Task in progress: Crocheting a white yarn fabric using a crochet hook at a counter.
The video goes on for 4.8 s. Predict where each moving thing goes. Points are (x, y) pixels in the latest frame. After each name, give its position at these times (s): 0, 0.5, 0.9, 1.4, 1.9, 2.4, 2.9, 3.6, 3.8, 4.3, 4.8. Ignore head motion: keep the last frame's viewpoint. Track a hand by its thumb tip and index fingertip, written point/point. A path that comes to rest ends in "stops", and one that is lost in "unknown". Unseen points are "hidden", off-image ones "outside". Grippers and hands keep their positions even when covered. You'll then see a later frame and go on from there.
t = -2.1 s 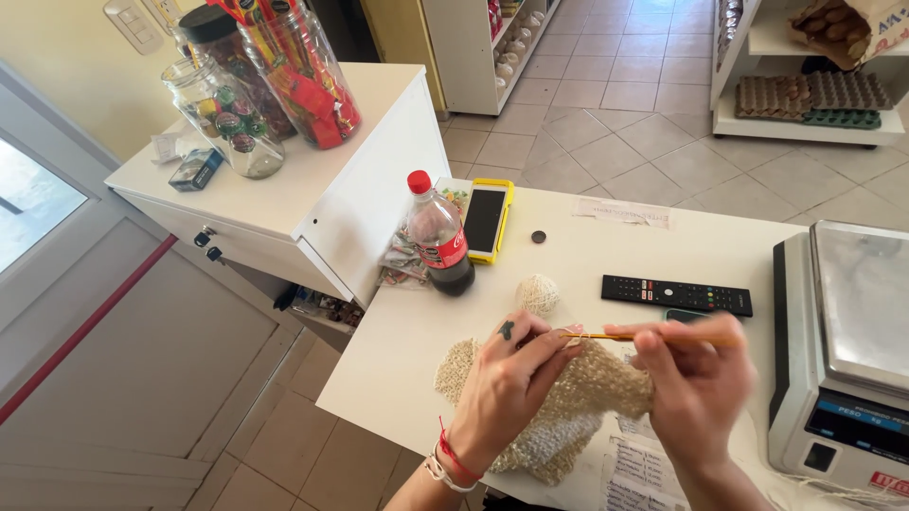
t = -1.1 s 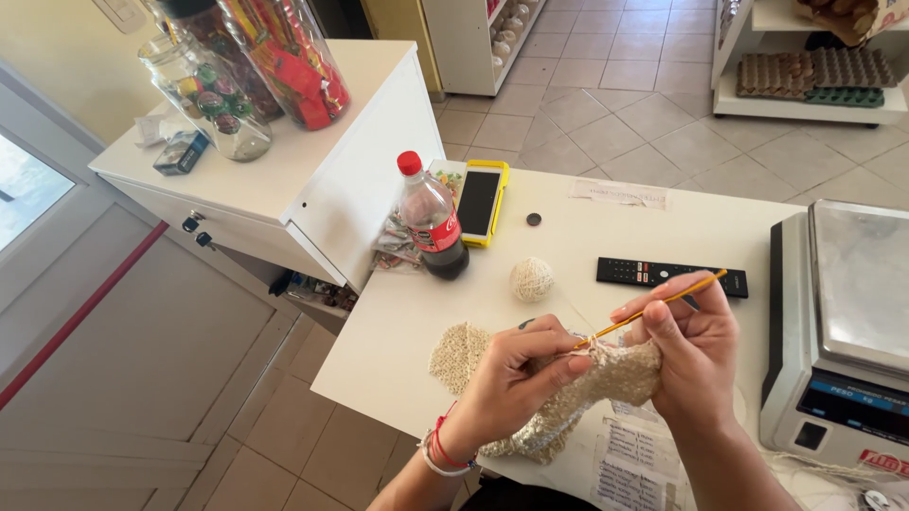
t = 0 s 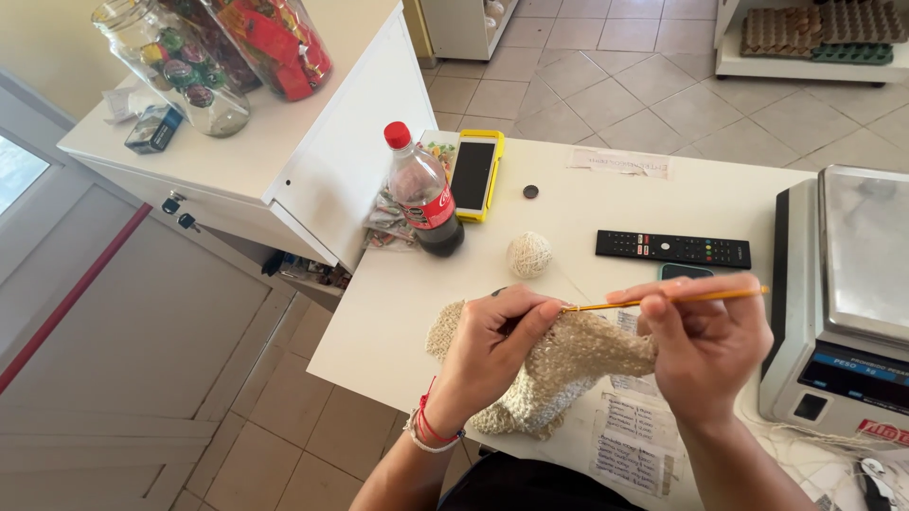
orange crochet hook: (668, 299) (646, 352) (629, 322) (626, 299) (634, 303) (655, 284) (658, 293) (597, 300) (626, 271) (603, 314) (629, 280)
cream crocheted fabric: (561, 366) (553, 366) (552, 367) (554, 363) (561, 364) (564, 385) (560, 366) (545, 361) (544, 354) (548, 360) (558, 362)
left hand: (555, 306)/(564, 321) (547, 300)/(554, 325) (561, 319)/(570, 311) (555, 304)/(559, 279) (575, 330)/(580, 316) (575, 363)/(590, 355) (571, 323)/(565, 319) (561, 304)/(561, 296) (551, 296)/(555, 293) (544, 284)/(544, 280) (566, 320)/(572, 312)
right hand: (654, 295)/(671, 296) (617, 342)/(644, 348) (609, 316)/(638, 324) (624, 300)/(644, 298) (633, 299)/(651, 307) (661, 275)/(662, 269) (646, 284)/(661, 292) (577, 298)/(588, 306) (612, 266)/(629, 264) (577, 296)/(589, 309) (627, 270)/(636, 272)

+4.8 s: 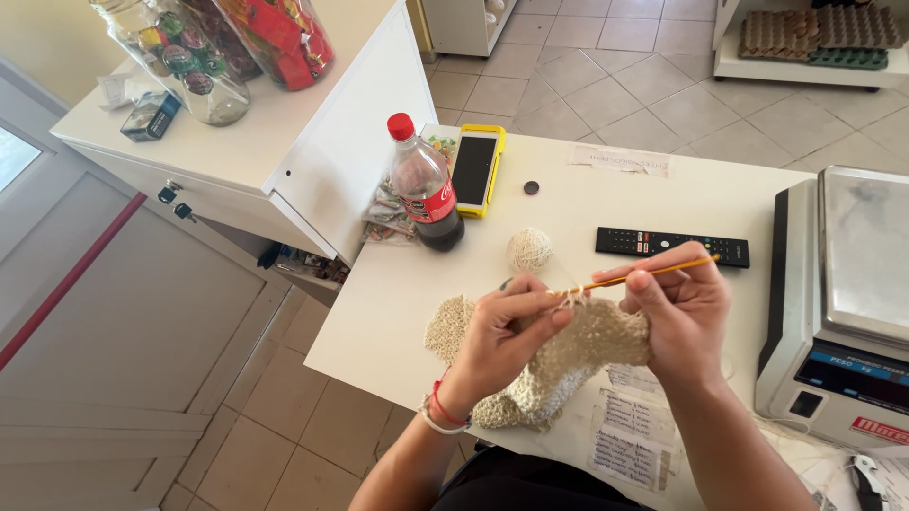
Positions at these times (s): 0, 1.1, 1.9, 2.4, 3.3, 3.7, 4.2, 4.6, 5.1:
orange crochet hook: (633, 277) (612, 291) (576, 309) (661, 283) (703, 348) (646, 346) (704, 317) (713, 301) (682, 371)
cream crocheted fabric: (561, 358) (552, 373) (555, 376) (584, 361) (585, 368) (578, 392) (591, 382) (603, 393) (588, 385)
left hand: (570, 316)/(576, 308) (579, 312)/(584, 307) (529, 328)/(532, 335) (574, 301)/(559, 332) (576, 308)/(585, 294) (597, 326)/(598, 310) (600, 331)/(612, 340) (600, 326)/(623, 316) (579, 302)/(593, 277)
right hand: (632, 267)/(641, 268) (614, 293)/(596, 290) (575, 307)/(567, 312) (672, 279)/(664, 283) (685, 341)/(716, 338) (635, 335)/(644, 343) (698, 310)/(714, 311) (713, 294)/(718, 296) (669, 363)/(696, 368)

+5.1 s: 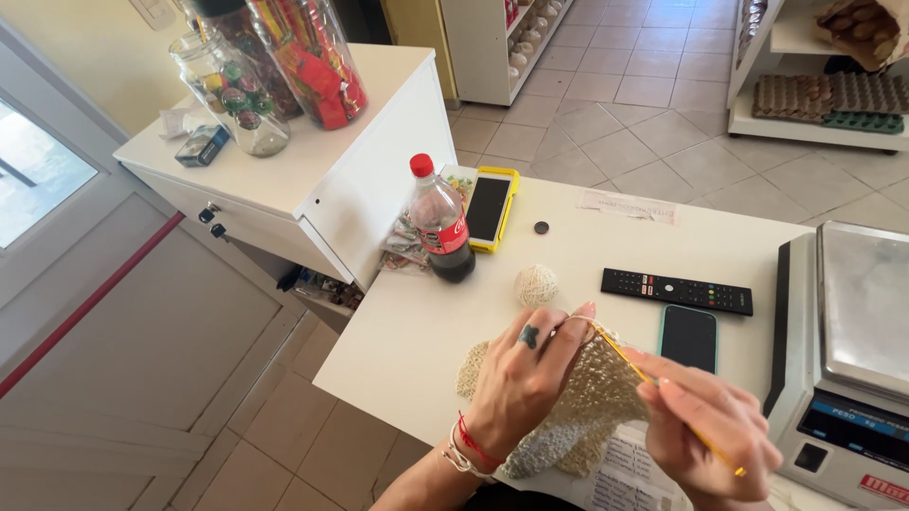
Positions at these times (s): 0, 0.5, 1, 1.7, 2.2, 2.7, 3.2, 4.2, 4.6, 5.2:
orange crochet hook: (665, 395) (676, 341) (681, 325) (694, 350) (613, 364) (673, 329) (613, 368) (643, 316) (639, 315) (629, 312)
cream crocheted fabric: (579, 405) (589, 409) (588, 419) (585, 406) (566, 422) (578, 405) (562, 409) (577, 422) (578, 422) (585, 408)
left hand: (574, 328)/(587, 306) (595, 368)/(602, 365) (588, 380)/(600, 396) (584, 354)/(595, 357) (586, 352)/(588, 359) (572, 349)/(588, 341) (566, 334)/(577, 313) (584, 386)/(579, 402) (579, 388)/(593, 397) (585, 357)/(572, 372)
right hand: (653, 386)/(678, 392) (678, 340)/(687, 341) (693, 311)/(691, 311) (688, 340)/(697, 341) (600, 361)/(612, 365) (665, 320)/(677, 327) (599, 359)/(606, 359) (647, 307)/(645, 308) (648, 299)/(646, 298) (638, 297)/(648, 309)

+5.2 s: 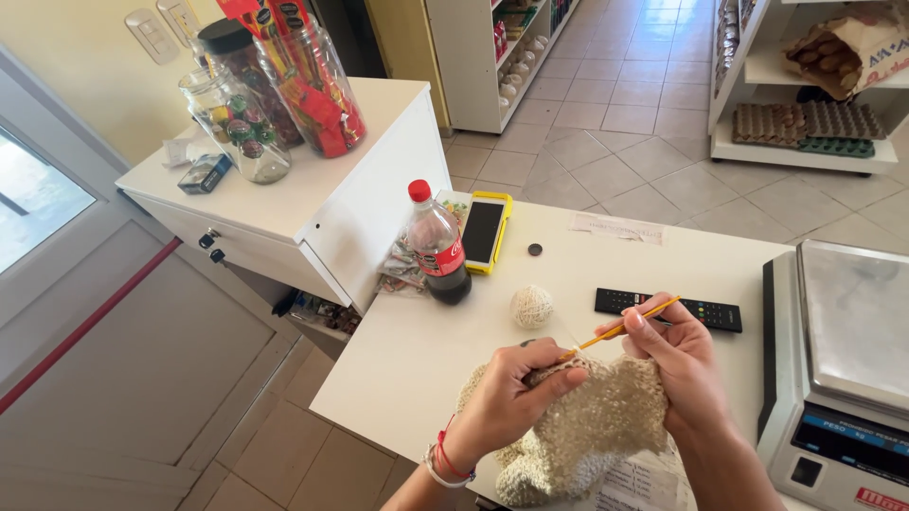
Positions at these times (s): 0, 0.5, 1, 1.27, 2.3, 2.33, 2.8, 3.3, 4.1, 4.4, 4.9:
orange crochet hook: (622, 328) (619, 329) (619, 322) (607, 305) (640, 326) (637, 327) (590, 315) (648, 320) (615, 365) (662, 337) (649, 352)
cream crocheted fabric: (582, 423) (566, 428) (572, 419) (583, 400) (572, 421) (571, 422) (555, 410) (565, 404) (559, 411) (567, 406) (567, 402)
left hand: (581, 372)/(568, 387) (567, 355)/(565, 366) (568, 351)/(569, 355) (557, 338)/(556, 349) (600, 366)/(590, 363) (603, 374)/(589, 362) (533, 349)/(534, 361) (557, 343)/(566, 355) (570, 356)/(578, 348) (567, 357)/(579, 355) (563, 345)/(566, 321)
right hand: (630, 313)/(640, 325) (585, 383)/(578, 370) (642, 360)/(640, 348) (651, 320)/(654, 303) (622, 334)/(617, 336) (618, 334)/(614, 337) (582, 317)/(582, 319) (636, 314)/(641, 321) (591, 363)/(606, 369) (643, 333)/(666, 336) (624, 348)/(647, 346)

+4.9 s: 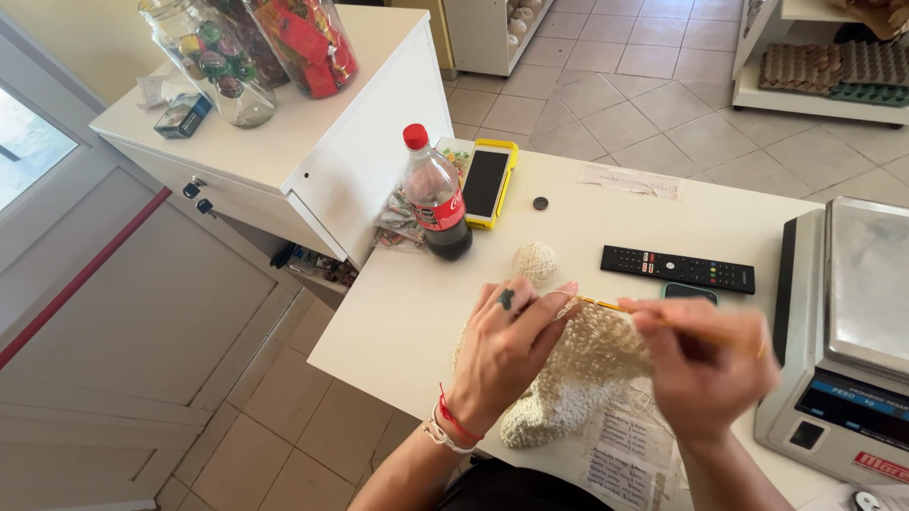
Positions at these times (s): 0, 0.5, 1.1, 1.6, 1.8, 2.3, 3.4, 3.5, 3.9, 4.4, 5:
orange crochet hook: (665, 322) (665, 311) (672, 296) (695, 321) (682, 338) (612, 333) (622, 366) (615, 350) (661, 303) (672, 296) (653, 309)
cream crocheted fabric: (571, 372) (583, 382) (580, 394) (580, 380) (576, 382) (564, 400) (561, 401) (563, 403) (581, 395) (584, 401) (572, 388)
left hand: (569, 311)/(573, 286) (588, 340)/(601, 326) (591, 356)/(605, 360) (569, 308)/(545, 343) (568, 309)/(568, 329) (577, 322)/(581, 317) (570, 309)/(569, 295) (572, 313)/(576, 307) (589, 339)/(574, 361) (587, 363)/(596, 375) (551, 331)/(560, 333)
right hand: (636, 317)/(663, 315) (653, 311)/(677, 310) (675, 289)/(683, 276) (677, 310)/(705, 318) (655, 335)/(679, 336) (590, 336)/(606, 339) (608, 343)/(612, 351) (595, 334)/(607, 341) (659, 298)/(667, 303) (678, 286)/(679, 284) (643, 303)/(662, 314)

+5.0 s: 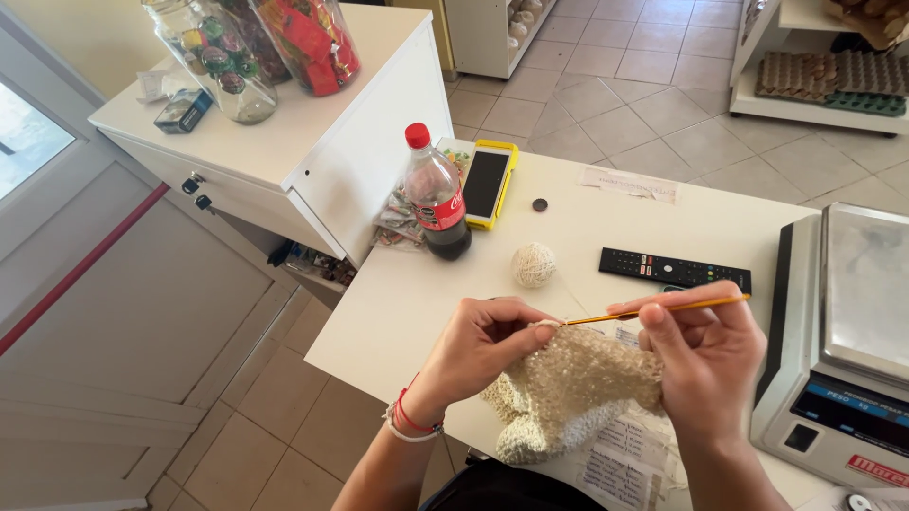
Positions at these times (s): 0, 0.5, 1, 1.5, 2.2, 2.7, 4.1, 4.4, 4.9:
orange crochet hook: (653, 309) (590, 344) (667, 296) (628, 328) (661, 298) (636, 300) (602, 309) (554, 254) (632, 283)
cream crocheted fabric: (571, 387) (553, 400) (586, 380) (573, 385) (583, 397) (590, 388) (550, 392) (568, 360) (560, 381)
left hand: (551, 331)/(559, 333) (558, 326)/(564, 318) (577, 316)/(591, 293) (585, 313)/(597, 296) (591, 369)/(598, 378) (588, 332)/(583, 337) (541, 338)/(543, 344) (507, 301)/(515, 309) (564, 318)/(569, 319)
right hand: (644, 304)/(662, 315) (579, 341)/(593, 344) (667, 289)/(681, 302) (609, 325)/(623, 327) (668, 283)/(670, 283) (642, 290)/(657, 303) (634, 367)/(661, 377) (681, 280)/(677, 276) (619, 343)/(605, 299)

